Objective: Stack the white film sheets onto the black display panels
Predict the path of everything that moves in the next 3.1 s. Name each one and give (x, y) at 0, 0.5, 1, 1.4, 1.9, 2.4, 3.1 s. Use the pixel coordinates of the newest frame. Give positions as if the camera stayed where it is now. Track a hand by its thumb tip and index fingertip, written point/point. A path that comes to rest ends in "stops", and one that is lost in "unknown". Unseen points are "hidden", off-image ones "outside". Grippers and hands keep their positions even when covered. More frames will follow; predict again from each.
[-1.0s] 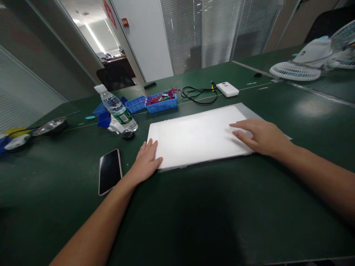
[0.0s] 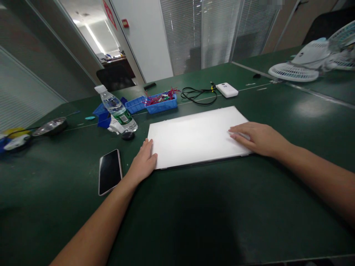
left hand: (155, 153)/(151, 140) (153, 154)/(154, 143) (157, 153)/(154, 143) (159, 153)/(154, 143) (163, 153)/(154, 142) (162, 152)/(154, 141) (172, 159)/(166, 142)
right hand: (232, 137)/(228, 133) (233, 136)/(227, 133) (236, 132)/(239, 123) (236, 131)/(239, 123) (252, 112)/(244, 120) (295, 98)/(261, 105) (256, 124)/(258, 107)

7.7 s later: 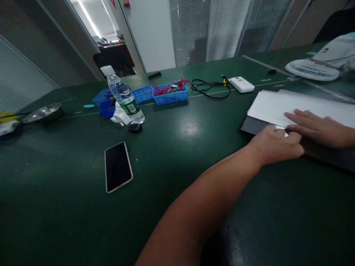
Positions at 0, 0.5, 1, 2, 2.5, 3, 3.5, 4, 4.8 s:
black display panel: (311, 149) (321, 149) (306, 156) (259, 138) (196, 134) stops
translucent white film sheet: hidden (314, 108) (306, 104) (317, 107) (339, 73) (253, 136) (234, 137) (230, 137) (231, 137)
left hand: (294, 141)/(290, 140) (283, 154)/(279, 152) (232, 162)/(231, 161) (193, 171)/(191, 149) (179, 155)/(168, 141) (176, 149)/(167, 140) (174, 153)/(170, 139) (180, 157)/(173, 142) (178, 156)/(177, 144)

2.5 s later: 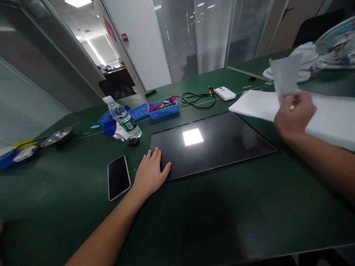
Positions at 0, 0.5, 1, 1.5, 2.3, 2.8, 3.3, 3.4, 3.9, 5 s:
translucent white film sheet: (291, 80) (228, 139) (217, 141) (215, 142) (216, 142) (216, 142) (216, 141) (216, 141) (213, 141) (211, 142)
left hand: (170, 163)/(161, 151) (166, 157)/(160, 150) (165, 161)/(162, 149) (171, 164)/(166, 152) (169, 163)/(169, 153) (169, 164)/(169, 153) (172, 164)/(168, 153) (170, 163)/(168, 153) (160, 163)/(169, 154) (169, 163)/(170, 154)
right hand: (289, 99)/(286, 96) (213, 170)/(203, 164) (225, 139)/(220, 134) (223, 144)/(219, 134) (223, 144)/(219, 134) (223, 144)/(219, 134) (223, 143)/(219, 134) (223, 144)/(219, 134) (224, 142)/(221, 134) (225, 139)/(224, 131)

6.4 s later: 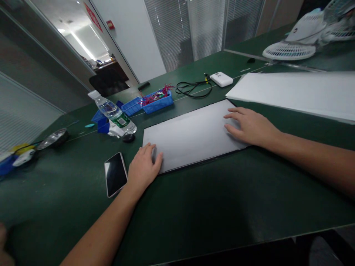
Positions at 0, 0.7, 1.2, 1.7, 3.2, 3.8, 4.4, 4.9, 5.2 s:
matte white film sheet: (296, 92) (294, 88) (294, 87) (274, 74) (217, 135) (207, 135) (203, 134) (200, 134) (200, 134)
right hand: (225, 126)/(222, 119) (260, 101)/(269, 96) (271, 95)/(275, 95) (267, 85)/(274, 86) (222, 147)/(218, 146) (226, 129)/(224, 128) (221, 139)/(214, 133) (223, 131)/(218, 128) (222, 131)/(219, 130)

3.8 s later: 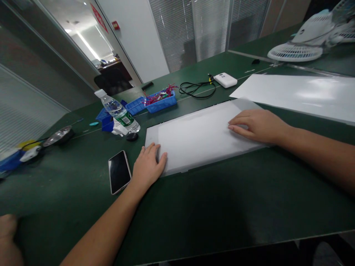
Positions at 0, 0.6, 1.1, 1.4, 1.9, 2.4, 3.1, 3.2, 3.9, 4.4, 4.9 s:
matte white film sheet: (211, 135) (207, 134) (203, 134) stops
glossy white film sheet: (298, 94) (298, 94) (298, 94) (298, 94) (298, 94) (298, 94) (298, 94) (298, 94) (306, 94) (300, 93) (303, 94)
right hand: (230, 129)/(228, 129) (225, 139)/(218, 133) (227, 132)/(221, 128) (226, 131)/(223, 131) (226, 135)/(220, 133) (226, 137)/(219, 134) (226, 136)/(220, 135) (225, 136)/(220, 135) (258, 102)/(268, 90) (259, 105)/(267, 104) (258, 105)/(266, 102)

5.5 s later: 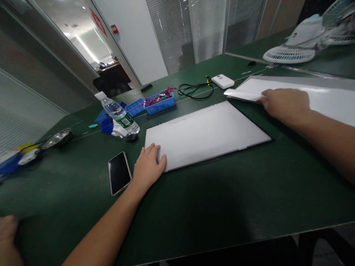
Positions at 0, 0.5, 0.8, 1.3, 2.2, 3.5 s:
glossy white film sheet: (297, 95) (263, 102) (231, 126) (226, 127) (214, 131) (200, 134)
right hand: (259, 99)/(266, 97) (240, 108)/(241, 96) (215, 145)/(206, 139) (214, 158)/(207, 147) (220, 135)/(217, 131) (218, 142)/(213, 134)

